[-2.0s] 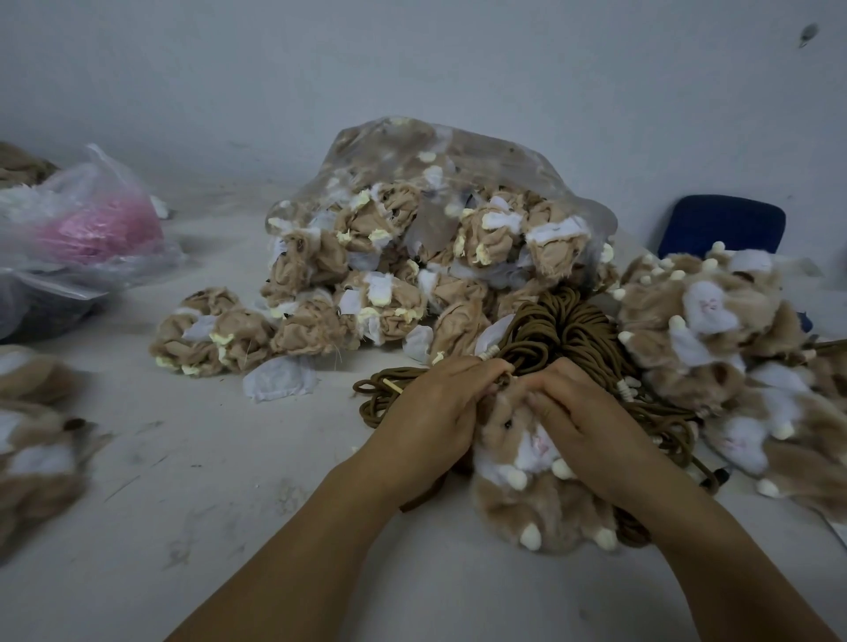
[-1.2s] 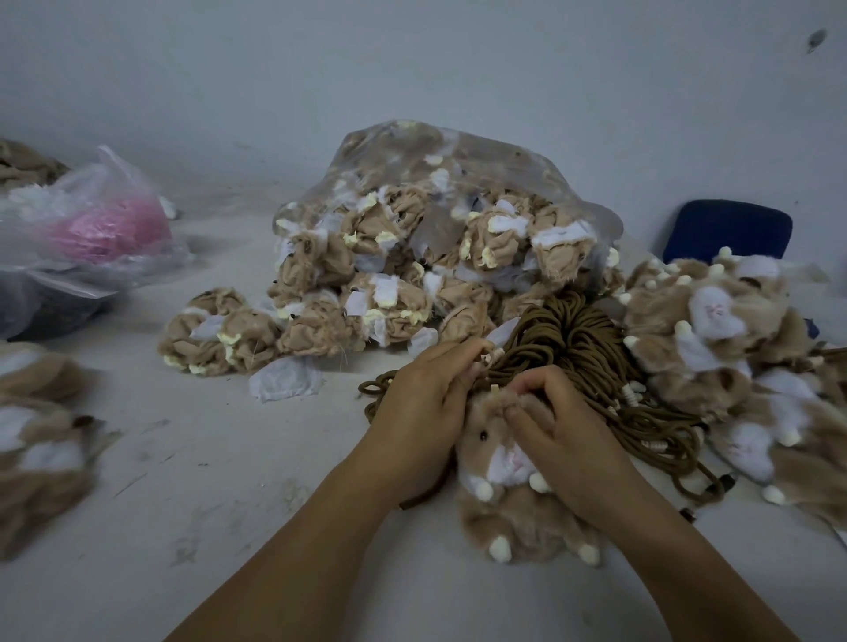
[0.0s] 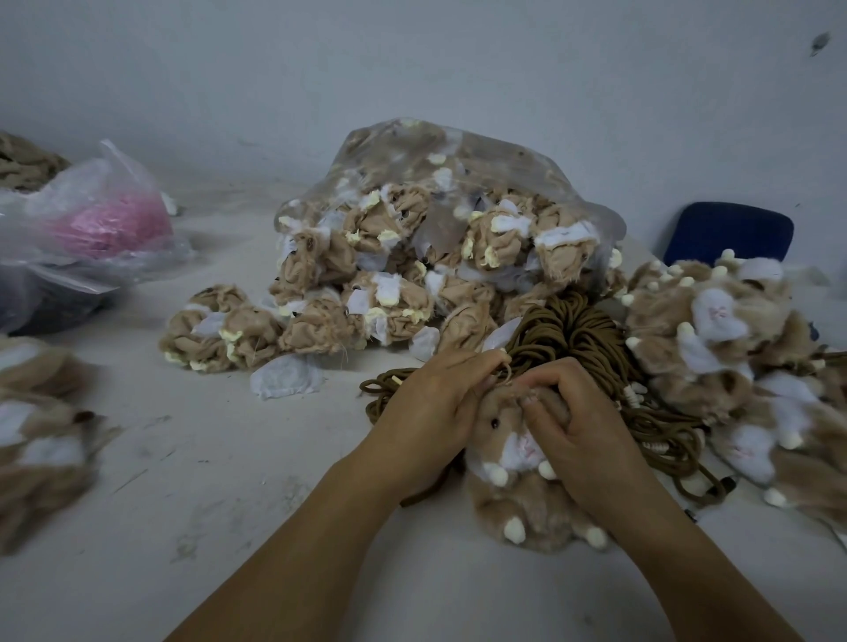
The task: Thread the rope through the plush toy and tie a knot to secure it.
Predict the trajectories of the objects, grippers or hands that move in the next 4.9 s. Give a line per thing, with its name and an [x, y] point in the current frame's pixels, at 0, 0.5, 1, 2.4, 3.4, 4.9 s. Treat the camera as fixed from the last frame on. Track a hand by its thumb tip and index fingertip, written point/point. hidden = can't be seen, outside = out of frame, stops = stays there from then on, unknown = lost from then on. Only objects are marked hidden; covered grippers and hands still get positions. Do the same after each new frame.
tan plush hamster toy: [527, 463] [522, 470] [522, 476] [522, 476] [521, 475] [530, 483]
left hand: [480, 372]/[502, 348] [484, 369]/[507, 350] [487, 373]/[511, 352] [483, 368]/[498, 370] [485, 371]/[501, 345] [487, 381]/[513, 361]
right hand: [525, 395]/[512, 391] [516, 402]/[497, 396] [513, 390]/[503, 397] [503, 413]/[497, 386] [505, 405]/[497, 386] [513, 415]/[509, 428]

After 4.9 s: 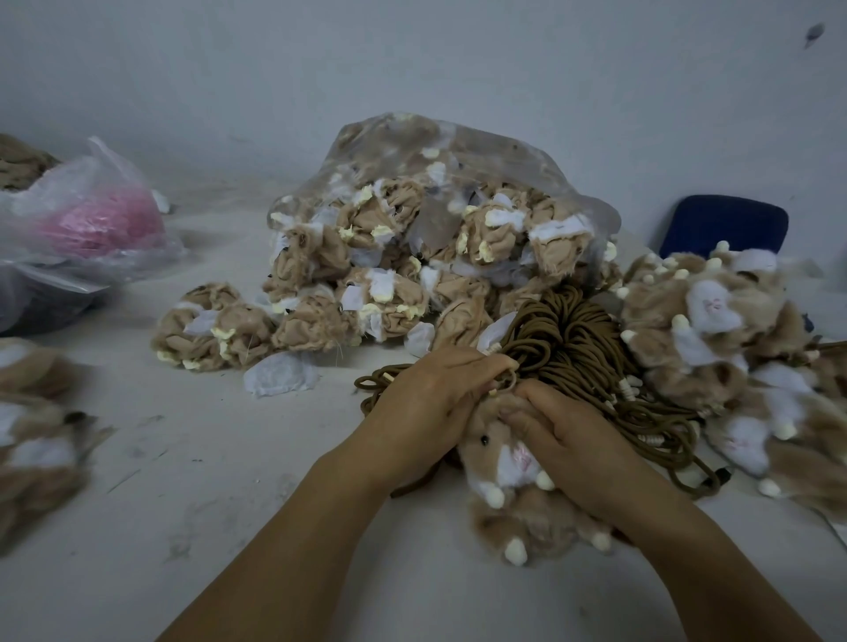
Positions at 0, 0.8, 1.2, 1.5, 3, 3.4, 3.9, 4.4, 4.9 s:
tan plush hamster toy: [524, 477] [532, 463] [540, 454] [536, 458] [524, 424] [484, 375] [513, 379] [504, 389] [523, 386]
left hand: [481, 375]/[507, 355] [478, 370]/[499, 350] [489, 379]/[509, 360] [482, 359]/[507, 370] [499, 382]/[516, 373] [452, 344]/[464, 342] [476, 355]/[489, 352] [472, 354]/[489, 345] [517, 395]/[509, 355]
right hand: [507, 409]/[504, 422] [519, 392]/[510, 405] [541, 387]/[530, 387] [537, 393]/[528, 394] [580, 344]/[529, 353] [501, 385]/[489, 363] [549, 362]/[569, 343] [563, 355]/[556, 388] [587, 350]/[557, 382]

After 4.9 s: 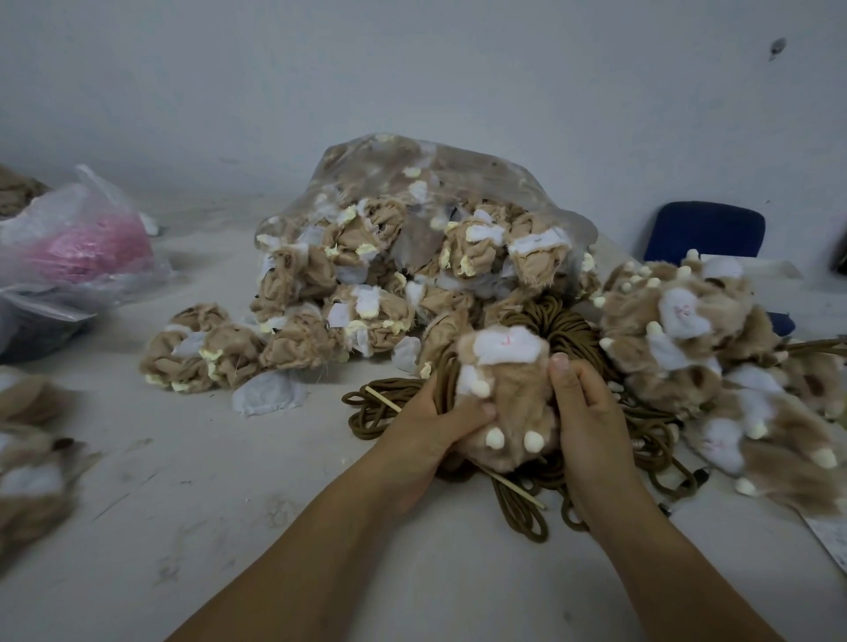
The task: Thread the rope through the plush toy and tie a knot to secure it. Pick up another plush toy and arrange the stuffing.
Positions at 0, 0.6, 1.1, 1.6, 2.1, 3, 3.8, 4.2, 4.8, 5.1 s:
tan plush hamster toy: [503, 397] [489, 400] [490, 413] [488, 405] [477, 405] [473, 361] [590, 322] [603, 345] [665, 370] [659, 376]
thin wooden stick: [458, 450] [458, 450] [458, 450] [458, 450] [458, 450] [535, 356] [624, 369] [549, 359] [636, 379] [609, 378]
bundle of brown ropes: [552, 375] [552, 375] [552, 375] [552, 375] [552, 375] [552, 375] [552, 375] [534, 412] [546, 414] [538, 406]
left hand: [497, 406]/[491, 367] [462, 363]/[471, 356] [498, 397]/[479, 417] [484, 402]/[473, 394] [471, 380]/[464, 376] [461, 364]/[481, 359] [483, 399]/[501, 387] [500, 420]/[521, 412] [510, 412]/[524, 403] [586, 404]/[587, 363]
right hand: [562, 361]/[535, 392] [554, 361]/[524, 388] [484, 381]/[500, 398] [496, 381]/[489, 420] [504, 385]/[498, 382] [505, 379]/[500, 378] [595, 366]/[567, 359] [536, 367]/[525, 398] [617, 399]/[602, 403] [605, 384]/[586, 398]

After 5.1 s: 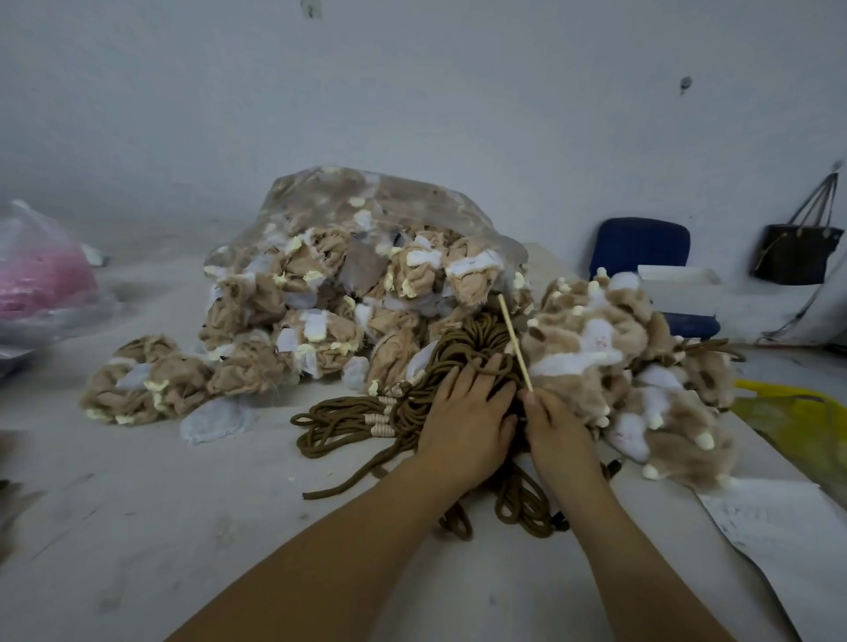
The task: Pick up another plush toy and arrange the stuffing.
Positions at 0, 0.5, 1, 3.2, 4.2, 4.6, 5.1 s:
inside-out tan plush toy: [320, 343] [320, 343] [320, 343] [432, 419] [442, 400] [437, 385] [404, 391]
thin wooden stick: [528, 384] [562, 373] [460, 374] [432, 476] stops
bundle of brown ropes: [463, 413] [464, 411] [445, 422] stops
left hand: [513, 409]/[515, 372] [474, 416]/[475, 394] [406, 375]/[406, 380] [406, 372]/[440, 377] [420, 397]/[423, 390] [432, 403]/[439, 380] [392, 379]/[398, 359]
right hand: [528, 390]/[514, 404] [558, 362]/[544, 369] [462, 381]/[451, 393] [452, 374]/[444, 376] [480, 358]/[472, 352] [470, 359]/[468, 358] [444, 371]/[425, 399]

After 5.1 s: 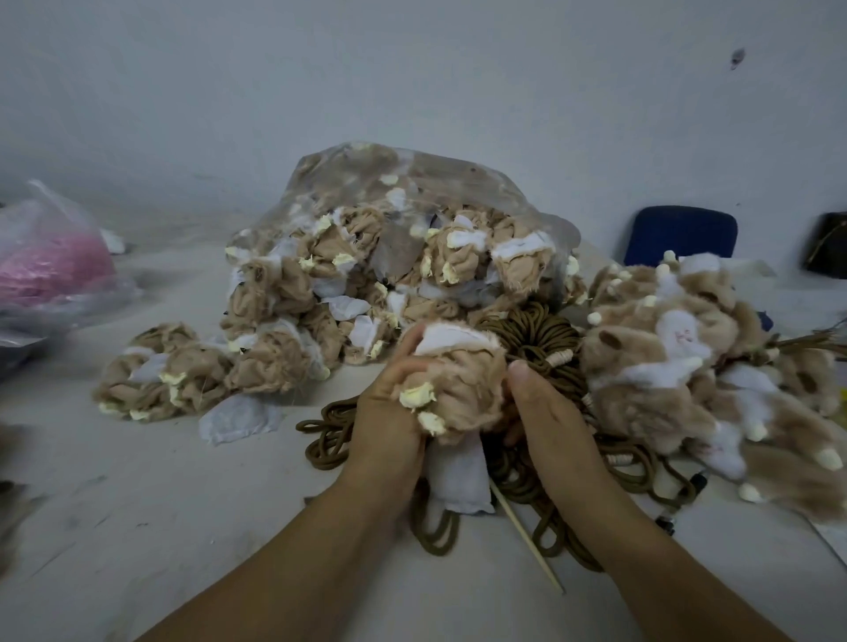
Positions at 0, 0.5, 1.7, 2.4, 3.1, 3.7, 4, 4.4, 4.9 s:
inside-out tan plush toy: [454, 390] [502, 397] [478, 392] [485, 395] [488, 417] [474, 413] [517, 392] [505, 403] [512, 411]
left hand: [443, 376]/[450, 352] [502, 402]/[505, 381] [465, 379]/[457, 379] [470, 380]/[478, 362] [484, 383]/[514, 391] [474, 353]/[515, 373] [496, 354]/[465, 320] [494, 409]/[485, 384] [506, 398]/[499, 390]
right hand: [510, 367]/[479, 400] [534, 351]/[508, 345] [477, 394]/[487, 376] [499, 392]/[502, 391] [510, 389]/[499, 394] [504, 381]/[495, 390] [556, 375]/[533, 381] [533, 382]/[532, 405] [544, 373]/[523, 388]

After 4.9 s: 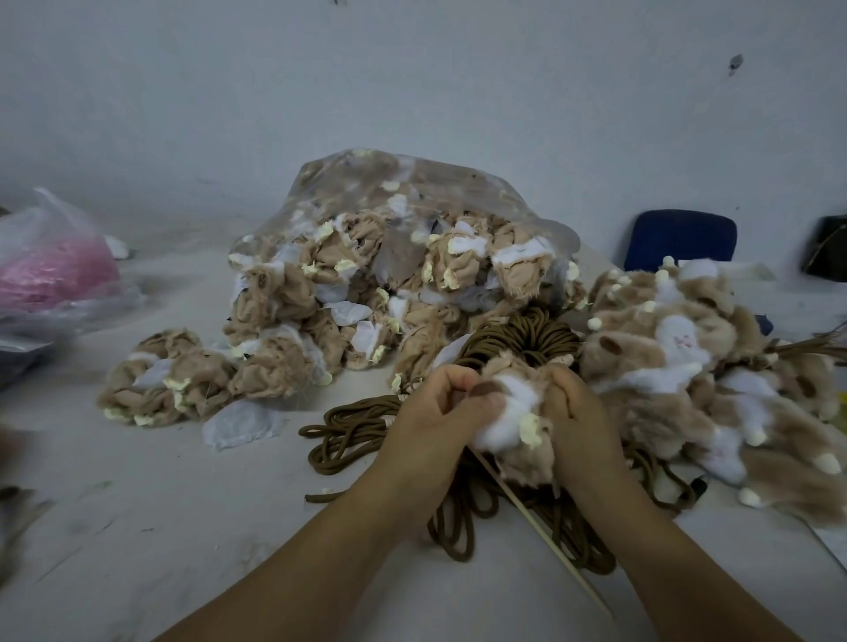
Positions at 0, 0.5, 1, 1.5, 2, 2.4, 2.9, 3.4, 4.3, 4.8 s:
inside-out tan plush toy: [513, 416] [479, 389] [487, 402] [497, 408] [478, 422] [486, 434] [486, 420] [462, 387] [468, 388] [476, 398]
left hand: [507, 403]/[500, 396] [472, 378]/[462, 367] [465, 380]/[473, 370] [487, 375]/[475, 357] [480, 375]/[473, 370] [484, 388]/[487, 387] [443, 355]/[452, 389] [478, 379]/[464, 361] [470, 373]/[465, 365] [485, 384]/[492, 374]
right hand: [544, 378]/[524, 392] [482, 387]/[494, 379] [500, 397]/[502, 400] [500, 391]/[487, 395] [489, 400]/[488, 376] [491, 411]/[503, 421] [492, 398]/[459, 377] [505, 375]/[517, 353] [493, 388]/[489, 377] [523, 375]/[504, 390]

